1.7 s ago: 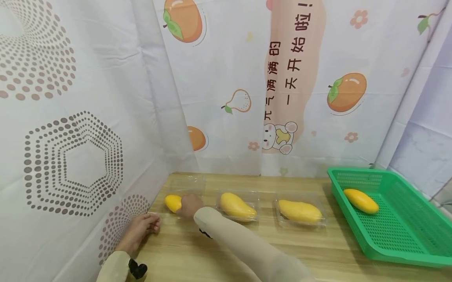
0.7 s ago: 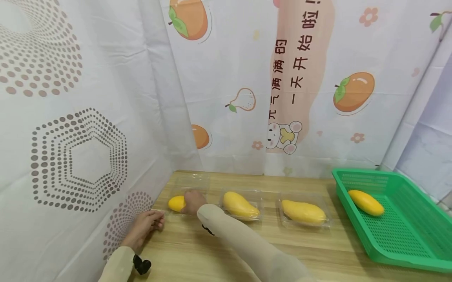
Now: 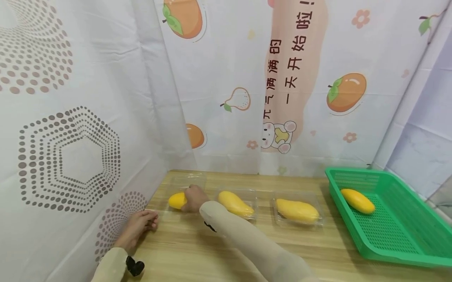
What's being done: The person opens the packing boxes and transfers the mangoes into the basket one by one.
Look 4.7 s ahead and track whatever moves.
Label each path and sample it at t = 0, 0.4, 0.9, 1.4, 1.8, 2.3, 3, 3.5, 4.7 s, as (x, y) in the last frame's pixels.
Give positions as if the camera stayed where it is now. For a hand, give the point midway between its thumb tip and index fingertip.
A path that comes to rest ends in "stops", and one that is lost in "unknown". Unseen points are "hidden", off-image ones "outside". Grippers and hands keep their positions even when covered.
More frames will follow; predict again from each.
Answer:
slender yellow mango: (180, 201) (181, 198) (183, 195) (190, 191) (198, 189) (214, 186) (231, 184) (242, 183) (273, 182)
right hand: (182, 207) (182, 203) (185, 200) (192, 196) (200, 194) (215, 190) (231, 188) (242, 188) (273, 187)

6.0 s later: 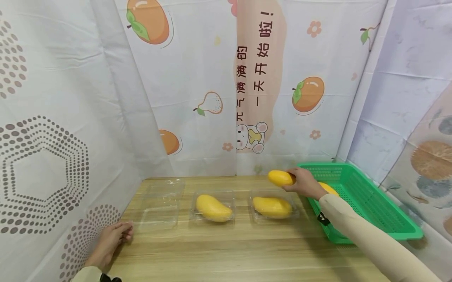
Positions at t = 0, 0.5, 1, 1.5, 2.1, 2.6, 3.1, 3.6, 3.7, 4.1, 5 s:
slender yellow mango: (281, 179) (299, 180) (315, 183) (329, 192) (334, 203) (334, 212) (335, 213) (339, 217) stops
left hand: (128, 228) (128, 228) (128, 229) (129, 228) (129, 228) (129, 229) (129, 228) (127, 226) (127, 226) (130, 227) (155, 227)
right hand: (283, 183) (299, 184) (317, 188) (333, 199) (338, 209) (338, 219) (339, 220) (330, 204) (326, 201) (316, 196) (276, 192)

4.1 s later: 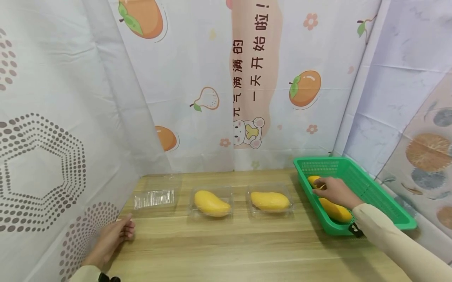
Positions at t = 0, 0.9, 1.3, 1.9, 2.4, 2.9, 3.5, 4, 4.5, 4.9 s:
left hand: (129, 223) (154, 223) (165, 222) (176, 220) (181, 220) (186, 218) stops
right hand: (313, 190) (273, 186) (251, 191) (222, 199) (198, 209) (190, 212) (186, 216) (188, 217) (189, 214) (188, 212)

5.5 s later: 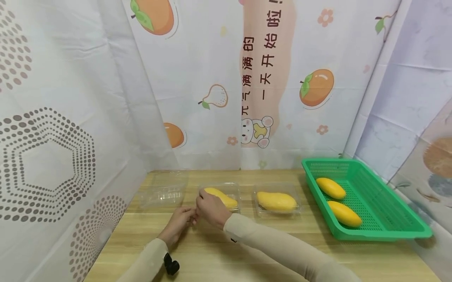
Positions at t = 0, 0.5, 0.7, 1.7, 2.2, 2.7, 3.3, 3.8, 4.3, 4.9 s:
right hand: (196, 208) (205, 209) (210, 208) (225, 172) (233, 164) (233, 165) (236, 177) (238, 185) stops

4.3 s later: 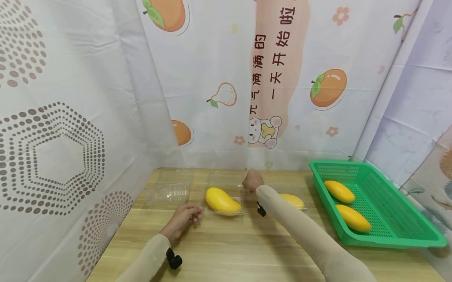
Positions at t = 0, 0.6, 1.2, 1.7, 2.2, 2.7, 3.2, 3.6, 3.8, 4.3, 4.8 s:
plump yellow mango: (222, 201) (222, 201) (222, 201) (222, 201) (222, 202) (222, 202) (220, 201) (220, 200) (220, 199) (220, 192) (227, 187)
right hand: (244, 187) (246, 184) (233, 188) (225, 197) (223, 206) (223, 208) (221, 209) (220, 208) (220, 208) (223, 200) (229, 194)

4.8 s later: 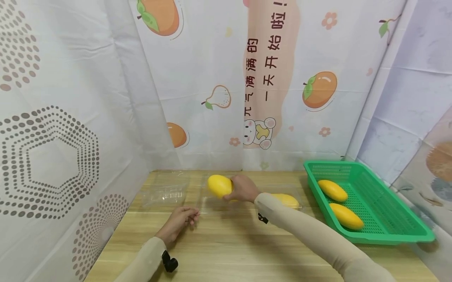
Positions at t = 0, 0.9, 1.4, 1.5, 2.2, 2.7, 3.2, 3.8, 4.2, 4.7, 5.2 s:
plump yellow mango: (222, 187) (239, 177) (253, 173) (254, 173) (271, 169) (284, 167) (296, 167) (312, 167) (320, 169) (334, 174) (344, 178)
right hand: (224, 194) (241, 186) (254, 182) (256, 182) (274, 180) (287, 177) (298, 177) (316, 177) (325, 178) (339, 182) (348, 186)

